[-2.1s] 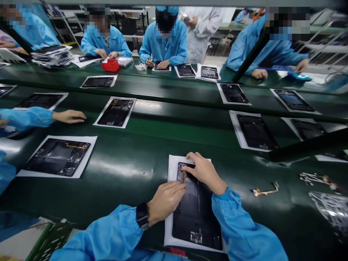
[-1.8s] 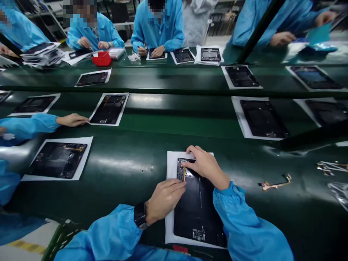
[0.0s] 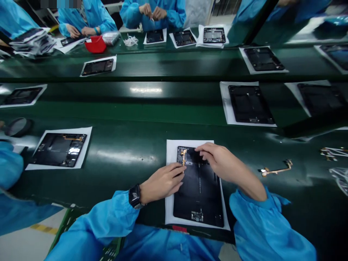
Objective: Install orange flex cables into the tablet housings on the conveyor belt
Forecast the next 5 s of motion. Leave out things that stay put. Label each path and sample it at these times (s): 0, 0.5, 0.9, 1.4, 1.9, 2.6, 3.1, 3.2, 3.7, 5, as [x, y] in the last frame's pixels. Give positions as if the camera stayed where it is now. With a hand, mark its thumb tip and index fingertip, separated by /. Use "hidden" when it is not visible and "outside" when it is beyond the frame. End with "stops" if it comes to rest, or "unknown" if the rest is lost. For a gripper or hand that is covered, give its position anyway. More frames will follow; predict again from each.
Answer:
black tablet housing on white sheet: [198, 186] [196, 186] [193, 186] [192, 182] [192, 182] [193, 184] [191, 189] [193, 187] [197, 185] [93, 91]
orange flex cable: [184, 160] [183, 163] [182, 165] [181, 164] [181, 164] [183, 164] [180, 166] [181, 166] [181, 165] [90, 81]
orange flex cable: [276, 170] [276, 170] [276, 170] [276, 170] [276, 170] [276, 170] [276, 170] [276, 170] [276, 170] [285, 174]
small red pressing tool: hidden [192, 179] [182, 178] [180, 179] [179, 179] [184, 178] [183, 176] hidden hidden hidden
left hand: [182, 184]/[185, 176] [177, 191]/[183, 183] [172, 197]/[180, 187] [172, 197]/[179, 187] [172, 196]/[180, 186] [172, 196]/[180, 187] [172, 184]/[180, 175] [178, 161]/[181, 153] [180, 140]/[178, 142] [262, 171]/[271, 166]
right hand: [204, 151]/[195, 151] [197, 182]/[192, 179] [185, 180]/[184, 181] [184, 181]/[179, 179] [185, 183]/[181, 180] [188, 181]/[184, 181] [192, 177]/[187, 174] [207, 174]/[202, 170] [298, 181]/[295, 177] [322, 180]/[314, 176]

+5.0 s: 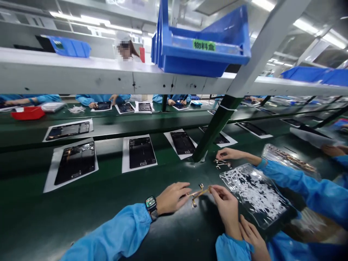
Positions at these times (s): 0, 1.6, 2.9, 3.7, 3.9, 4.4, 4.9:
black tablet housing on white sheet: [141, 152] [140, 254] [146, 248] stops
orange flex cable: [200, 193] hidden [134, 216] [134, 216] [134, 216] [134, 219] [134, 219]
left hand: [186, 198]/[190, 190] outside/[132, 254] [126, 240]/[132, 231] [127, 242]/[133, 234] [127, 242]/[132, 235] [128, 245]/[133, 239] [132, 249]/[133, 239]

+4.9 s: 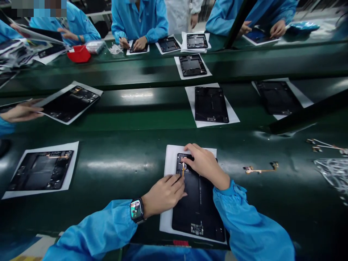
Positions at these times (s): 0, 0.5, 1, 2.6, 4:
black tablet housing on white sheet: [197, 197] [197, 197] [197, 197] [197, 197] [159, 143]
orange flex cable: [183, 170] [183, 169] [178, 174] [176, 174] hidden
small red pressing tool: hidden [198, 181] [183, 186] [180, 188] hidden
left hand: [184, 193]/[184, 185] [182, 195]/[185, 182] [172, 193]/[177, 179] [175, 197]/[177, 179] [141, 112]/[142, 113]
right hand: [185, 157]/[186, 152] [203, 177]/[201, 177] [190, 189]/[185, 189] [184, 190]/[180, 187] [273, 200]/[263, 181]

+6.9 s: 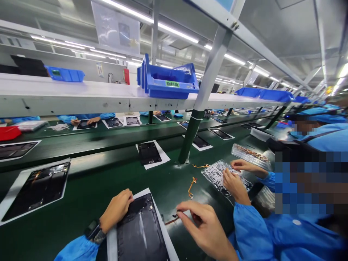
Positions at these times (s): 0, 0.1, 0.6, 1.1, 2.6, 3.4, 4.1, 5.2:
black tablet housing on white sheet: [140, 232] [140, 233] [141, 241] [145, 247] stops
orange flex cable: [171, 221] [168, 229] [147, 222] [132, 218] [127, 219] [127, 218] [124, 219] [116, 226]
small red pressing tool: hidden hidden hidden hidden hidden hidden [140, 225] [123, 244]
left hand: [132, 198]/[131, 203] [131, 199]/[129, 201] [136, 194]/[135, 197] [126, 243]/[131, 232] [127, 241]/[131, 236] [128, 244]/[131, 239] [123, 256]/[128, 244] [117, 255]/[120, 229]
right hand: [180, 215]/[176, 212] [178, 221]/[172, 220] [160, 241]/[155, 242] [135, 205]/[133, 209] [131, 208]/[133, 200] [130, 208]/[133, 199] [142, 222]/[141, 225] [127, 243]/[124, 246]

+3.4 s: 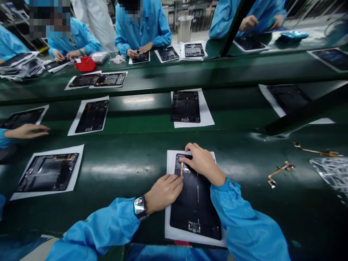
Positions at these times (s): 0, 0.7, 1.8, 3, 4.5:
black tablet housing on white sheet: [195, 196] [195, 196] [195, 196] [195, 196] [151, 109]
orange flex cable: [182, 169] [182, 170] [181, 172] [180, 170] [141, 105]
small red pressing tool: hidden [197, 184] [177, 187] [177, 182] hidden
left hand: [181, 188]/[183, 184] [177, 195]/[181, 189] [172, 192]/[175, 175] [174, 187]/[177, 173] [148, 129]/[151, 126]
right hand: [182, 158]/[187, 152] [201, 184]/[198, 184] [182, 190]/[177, 189] [183, 184]/[176, 182] unknown

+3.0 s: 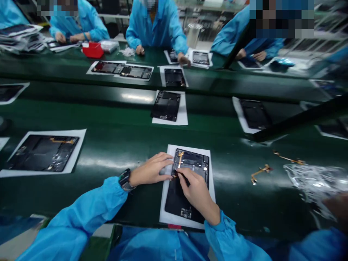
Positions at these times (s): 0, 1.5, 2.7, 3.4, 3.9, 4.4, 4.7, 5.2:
black tablet housing on white sheet: [188, 186] [157, 103] [186, 113] stops
black tablet housing on white sheet: [166, 106] [166, 106] [186, 189] stops
orange flex cable: [179, 162] [151, 96] [163, 101] stops
orange flex cable: [260, 172] hidden [221, 223] [174, 164] stops
left hand: [173, 175]/[177, 163] [152, 122]/[154, 119] [182, 205]/[184, 204] [168, 179]/[172, 175] [171, 176]/[174, 172] [169, 175]/[172, 171] [170, 175]/[172, 172] [171, 179]/[173, 177]

